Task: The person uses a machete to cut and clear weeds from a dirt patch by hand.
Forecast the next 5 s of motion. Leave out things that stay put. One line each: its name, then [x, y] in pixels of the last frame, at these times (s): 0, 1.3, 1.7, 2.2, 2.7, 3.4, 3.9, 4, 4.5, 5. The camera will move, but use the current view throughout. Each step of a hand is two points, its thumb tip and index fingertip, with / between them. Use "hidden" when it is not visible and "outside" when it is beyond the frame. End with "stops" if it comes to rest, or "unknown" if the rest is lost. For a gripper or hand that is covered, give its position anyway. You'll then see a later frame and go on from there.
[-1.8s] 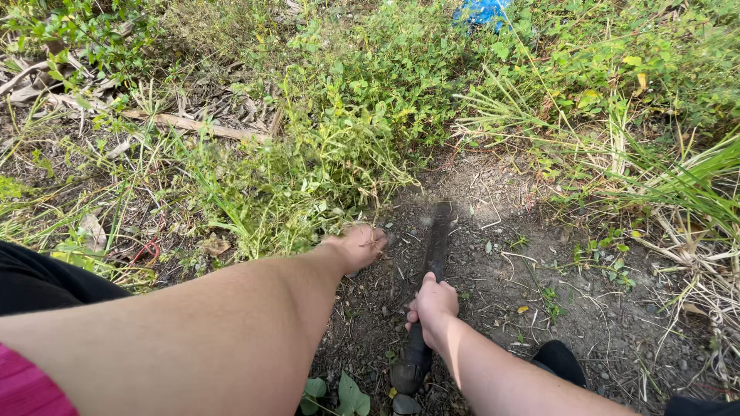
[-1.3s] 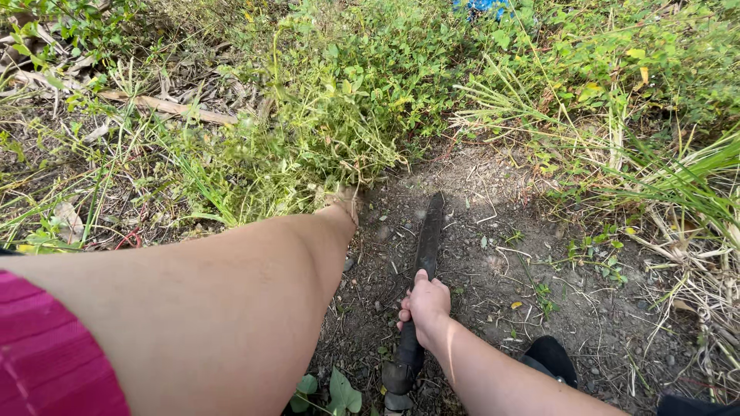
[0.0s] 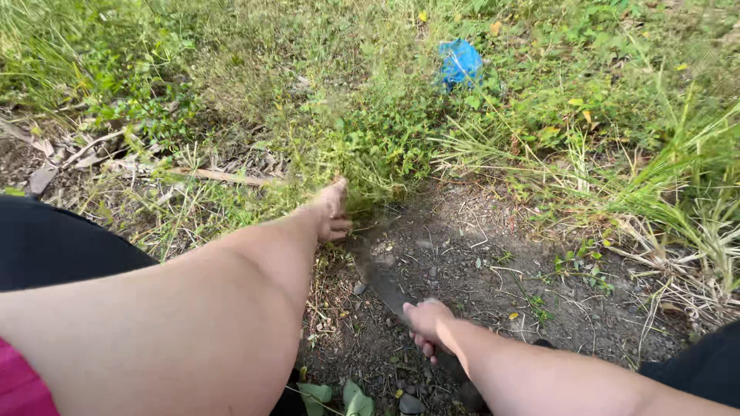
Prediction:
dark machete: [399, 303] [445, 260] [471, 230] [416, 241] [406, 250] [486, 207] [456, 211] [468, 213] [427, 222] [439, 245]
bunch of leafy green weeds: [330, 173] [346, 182] [346, 182] [329, 172] [329, 166] [338, 165] [333, 168] [334, 169] [339, 166] [344, 165]
left hand: [341, 180]/[340, 198] [420, 241]/[412, 218] [418, 232]/[432, 212] [348, 215]/[357, 197] [342, 203]/[353, 194] [341, 202]/[359, 198] [343, 203]/[361, 199] [343, 200]/[361, 199] [349, 205]/[372, 199] [380, 200]/[378, 193]
right hand: [406, 305]/[414, 331] [441, 261]/[436, 272] [476, 225]/[460, 232] [417, 238]/[411, 251] [406, 251]/[402, 265] [482, 205]/[471, 217] [455, 211]/[443, 220] [460, 211]/[447, 220] [431, 221]/[421, 237] [432, 244]/[430, 257]

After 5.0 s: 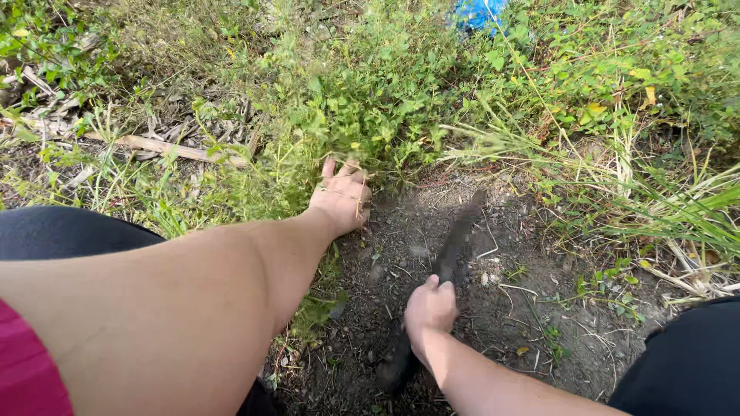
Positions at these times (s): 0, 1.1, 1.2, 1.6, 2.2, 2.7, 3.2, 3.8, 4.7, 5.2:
dark machete: [439, 275] [449, 269] [444, 271] [442, 266] [442, 267] [387, 274] [408, 254] [404, 283] [445, 152] [406, 240]
bunch of leafy green weeds: [318, 150] [344, 165] [343, 162] [339, 164] [324, 186] [302, 158] [302, 167] [308, 169] [311, 189] [314, 208]
left hand: [364, 213]/[361, 201] [387, 220]/[398, 193] [389, 214]/[401, 187] [389, 213]/[388, 199] [400, 212]/[391, 219] [330, 181]/[329, 177] [318, 182]/[322, 177] [310, 168]/[307, 180] [300, 186]/[295, 192] [335, 159]/[330, 168]
right hand: [430, 274]/[427, 289] [445, 270]/[431, 283] [443, 270]/[429, 284] [439, 266]/[424, 281] [436, 265]/[424, 281] [398, 272]/[392, 293] [403, 256]/[409, 259] [405, 286]/[412, 299] [425, 181]/[428, 189] [400, 243]/[402, 253]

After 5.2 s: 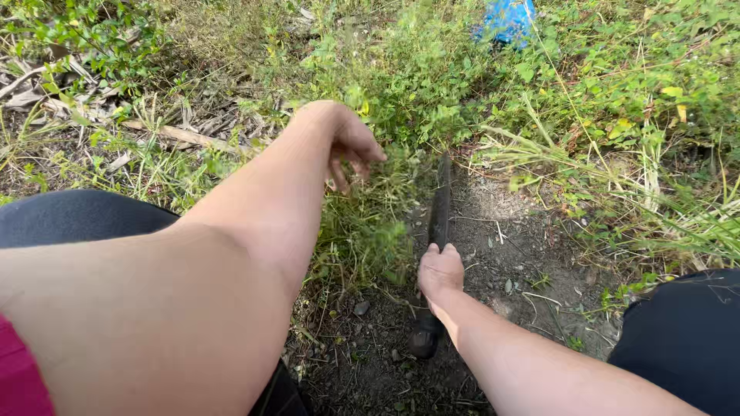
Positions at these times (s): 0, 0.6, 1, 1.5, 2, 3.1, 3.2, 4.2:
dark machete: [437, 240] [439, 263] [427, 258] [410, 262] [408, 263] [419, 248] [448, 242] [449, 258]
bunch of leafy green weeds: [353, 202] [347, 167] [329, 173] [319, 187] [318, 196] [308, 192] [307, 187] [337, 181]
left hand: [378, 156]/[369, 165] [411, 198]/[415, 166] [361, 197]/[361, 177] [354, 204]/[352, 195] [356, 211]/[355, 204] [352, 201]/[349, 194] [355, 199]/[352, 184] [381, 231]/[388, 204]
right hand: [432, 243]/[432, 253] [435, 265]/[434, 282] [428, 260]/[429, 275] [417, 261]/[418, 275] [408, 270]/[407, 278] [418, 249]/[420, 264] [446, 243]/[441, 261] [446, 258]/[441, 274]

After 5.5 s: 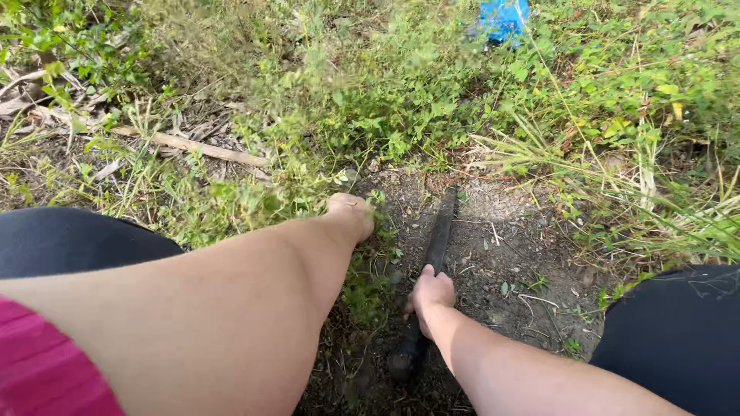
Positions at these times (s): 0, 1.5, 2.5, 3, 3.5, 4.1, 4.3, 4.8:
dark machete: [431, 267] [415, 275] [421, 259] [411, 261] [412, 260] [449, 237] [384, 283] [387, 278]
bunch of leafy green weeds: [295, 199] [280, 212] [269, 213] stops
left hand: [362, 225]/[359, 223] [350, 229]/[332, 236] [343, 240]/[331, 232] [345, 228]/[339, 227] [347, 219]/[335, 226] [341, 221]/[332, 225] [342, 223]/[334, 225] [345, 218]/[333, 225]
right hand: [430, 267]/[420, 284] [415, 276]/[411, 299] [418, 260]/[414, 281] [411, 261]/[407, 283] [416, 259]/[407, 283] [444, 234]/[427, 257] [382, 283]/[389, 300] [387, 283]/[394, 300]

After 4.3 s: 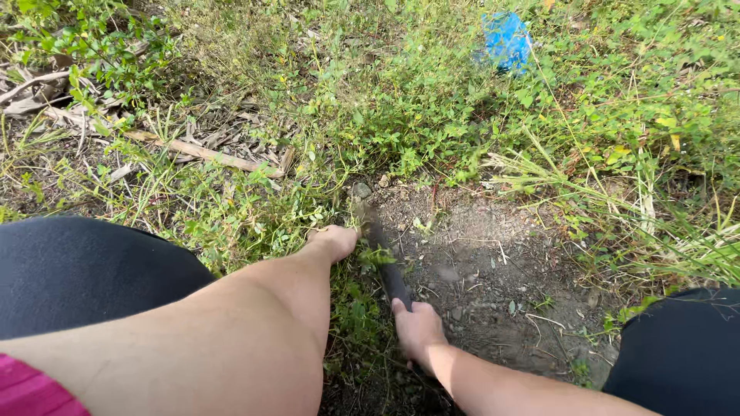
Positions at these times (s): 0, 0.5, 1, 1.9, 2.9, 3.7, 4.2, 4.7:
dark machete: [397, 292] [400, 287] [395, 286] [391, 291] [402, 271] [404, 249] [371, 277] [384, 289]
bunch of leafy green weeds: [283, 220] [281, 217] [278, 218] [271, 220] [255, 219] stops
small grey stone: [362, 190] [362, 190] [362, 190] [362, 190] [362, 190] [357, 211] [366, 227] [349, 231]
left hand: [355, 232]/[346, 234] [359, 227]/[345, 234] [352, 225]/[334, 232] [337, 212]/[322, 228] [294, 235]/[287, 220] [309, 244]/[298, 227] [315, 243]/[295, 226] [321, 245]/[301, 232]
right hand: [396, 292]/[401, 309] [400, 293]/[406, 309] [395, 292]/[399, 316] [390, 298]/[393, 321] [406, 266]/[404, 287] [404, 247]/[397, 268] [371, 273]/[372, 295] [382, 287]/[381, 305]

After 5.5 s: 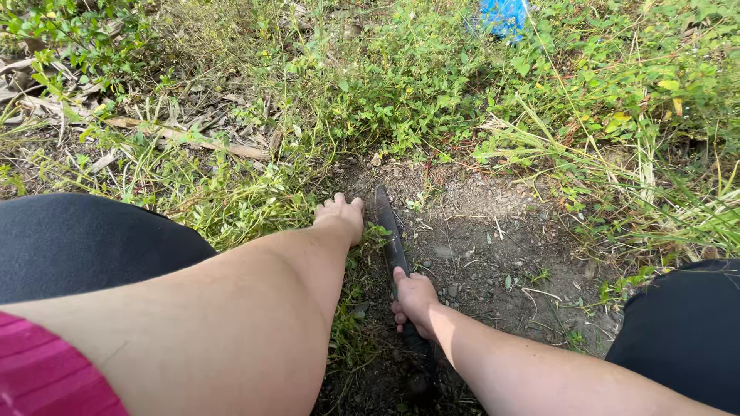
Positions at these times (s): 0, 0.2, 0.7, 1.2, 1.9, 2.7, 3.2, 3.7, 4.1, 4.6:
dark machete: [400, 269] [398, 268] [400, 240] [397, 253] [441, 205] [432, 209] [423, 235] [410, 259] stops
bunch of leafy green weeds: [266, 205] [266, 205] [246, 206] [246, 209] [243, 210] [242, 207] [249, 203] [258, 190] [267, 187] [256, 189]
small grey stone: [417, 221] [436, 223] [487, 227] stops
left hand: [353, 224]/[355, 206] [381, 192]/[362, 182] [319, 221]/[318, 189] [331, 223]/[309, 198] [331, 208]/[312, 208] [331, 212]/[316, 217] [334, 221]/[325, 185] [346, 202]/[322, 179] [358, 192]/[334, 190] [330, 185]/[321, 190]
right hand: [396, 269]/[397, 284] [396, 268]/[396, 286] [405, 235]/[397, 260] [399, 240]/[401, 256] [441, 200]/[427, 217] [430, 207]/[418, 226] [422, 230]/[416, 253] [410, 256]/[407, 275] stops

